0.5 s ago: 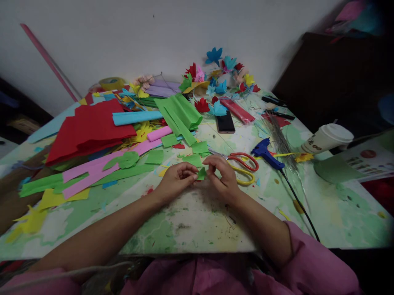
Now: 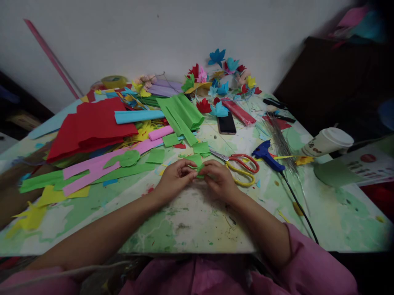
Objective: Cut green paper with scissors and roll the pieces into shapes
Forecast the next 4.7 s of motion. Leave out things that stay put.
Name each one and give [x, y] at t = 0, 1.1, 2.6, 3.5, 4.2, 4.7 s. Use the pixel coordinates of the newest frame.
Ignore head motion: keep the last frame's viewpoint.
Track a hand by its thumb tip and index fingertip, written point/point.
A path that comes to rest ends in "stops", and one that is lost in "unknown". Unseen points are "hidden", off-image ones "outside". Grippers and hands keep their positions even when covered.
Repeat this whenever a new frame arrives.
small green paper piece: [198, 166] [196, 173] [198, 170] [197, 178] [199, 177] [202, 180]
left hand: [199, 174]/[196, 168] [201, 179]/[201, 169] [196, 168]/[191, 164] [199, 171]/[193, 178] [198, 174]/[185, 181] [201, 177]/[189, 184]
right hand: [206, 177]/[200, 176] [199, 176]/[204, 183] [204, 171]/[206, 179] [199, 175]/[201, 181] [196, 181]/[201, 185] [194, 185]/[202, 192]

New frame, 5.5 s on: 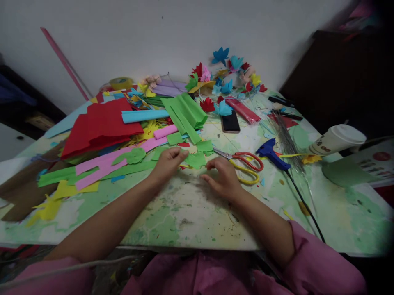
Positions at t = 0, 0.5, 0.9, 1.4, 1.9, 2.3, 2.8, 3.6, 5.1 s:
left hand: [188, 150]/[179, 161] [200, 169]/[185, 174] [198, 174]/[187, 177] [194, 202]/[198, 190] [192, 204]/[196, 190] [191, 204]/[196, 189] [191, 204]/[195, 189] [191, 202]/[198, 188] [194, 188]/[194, 188]
right hand: [203, 174]/[205, 171] [199, 178]/[199, 182] [199, 186]/[198, 189] [200, 189]/[199, 189] [198, 180]/[202, 183] [198, 177]/[202, 180] [197, 175]/[202, 178] [197, 175]/[203, 178] [199, 186]/[196, 183]

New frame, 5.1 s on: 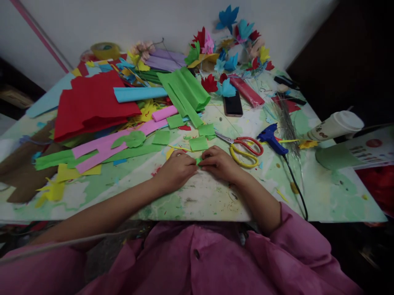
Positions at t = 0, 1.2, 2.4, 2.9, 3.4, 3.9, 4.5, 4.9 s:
left hand: [197, 172]/[196, 171] [192, 177]/[196, 174] [191, 177]/[199, 171] [192, 177]/[198, 172] [192, 171]/[192, 158] [198, 169]/[194, 163] [195, 167]/[191, 171] [194, 174]/[194, 171]
right hand: [201, 169]/[198, 167] [196, 162]/[200, 160] [202, 153]/[203, 153] [196, 161]/[199, 152] [199, 165]/[198, 157] [202, 163]/[202, 162] [197, 170]/[198, 167] [197, 167]/[199, 166]

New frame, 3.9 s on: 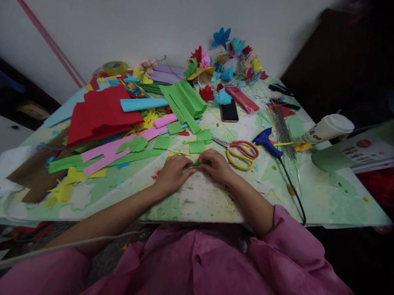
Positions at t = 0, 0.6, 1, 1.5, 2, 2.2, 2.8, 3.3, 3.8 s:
left hand: [195, 171]/[192, 166] [193, 170]/[189, 173] [191, 176]/[192, 173] [191, 177]/[192, 174] stops
right hand: [199, 165]/[200, 165] [195, 172]/[196, 169] [195, 170]/[197, 169] [196, 166]/[199, 169] [197, 166]/[199, 168] [195, 167]/[198, 168] [198, 170]/[198, 170] [196, 167]/[199, 167] [195, 166]/[198, 166]

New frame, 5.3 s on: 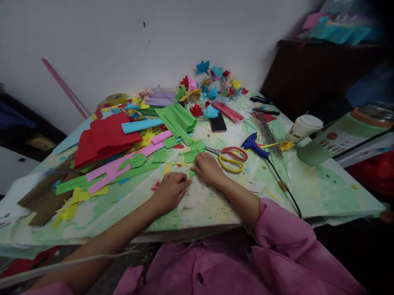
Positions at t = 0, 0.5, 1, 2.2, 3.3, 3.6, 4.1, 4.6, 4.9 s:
small green paper piece: [192, 173] [190, 171] [189, 170] [172, 150] [178, 155] stops
scissors with red and yellow handles: [227, 156] [227, 156] [227, 156] [228, 152] [199, 172] stops
left hand: [188, 188]/[193, 182] [191, 179]/[191, 178] [189, 175]/[190, 175] [173, 149]/[175, 156] [182, 159]/[180, 156] [183, 159]/[180, 157] [183, 159]/[182, 158] [181, 158]/[180, 158] [179, 159]/[178, 158]
right hand: [192, 168]/[196, 166] [194, 174]/[190, 173] [193, 175]/[191, 173] [229, 157]/[233, 146] [192, 175]/[198, 158] [192, 176]/[197, 161] [191, 178]/[199, 169] [191, 178]/[199, 172] [191, 178]/[199, 173]

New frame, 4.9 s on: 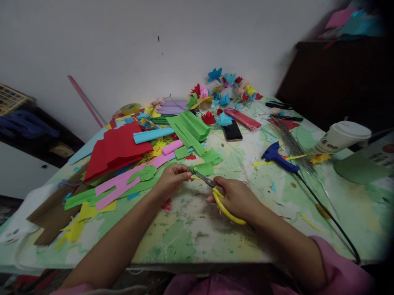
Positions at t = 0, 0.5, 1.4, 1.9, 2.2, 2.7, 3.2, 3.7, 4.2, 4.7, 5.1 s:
small green paper piece: [193, 170] [192, 173] [191, 170] [190, 170] [190, 170] [191, 173] [188, 176] [191, 170] [188, 168] [189, 171] [189, 171]
scissors with red and yellow handles: [217, 193] [216, 194] [215, 191] [215, 192] [217, 193] [217, 193] [215, 194] [220, 185] [217, 190] stops
left hand: [193, 174]/[191, 172] [190, 176]/[188, 175] [193, 176]/[189, 171] [195, 176]/[191, 171] [195, 176]/[190, 171] [193, 177]/[190, 172] [190, 180]/[188, 177] [190, 176]/[187, 172] [191, 170]/[186, 166] [195, 176]/[189, 171] [194, 176]/[188, 171]
right hand: [207, 197]/[215, 190] [207, 199]/[215, 193] [208, 196]/[212, 180] [207, 197]/[212, 180] [206, 199]/[211, 182] [208, 197]/[214, 185] [208, 198]/[215, 190] [213, 187]/[218, 180] [209, 195]/[214, 178] [209, 196]/[213, 179] [208, 198]/[213, 179]

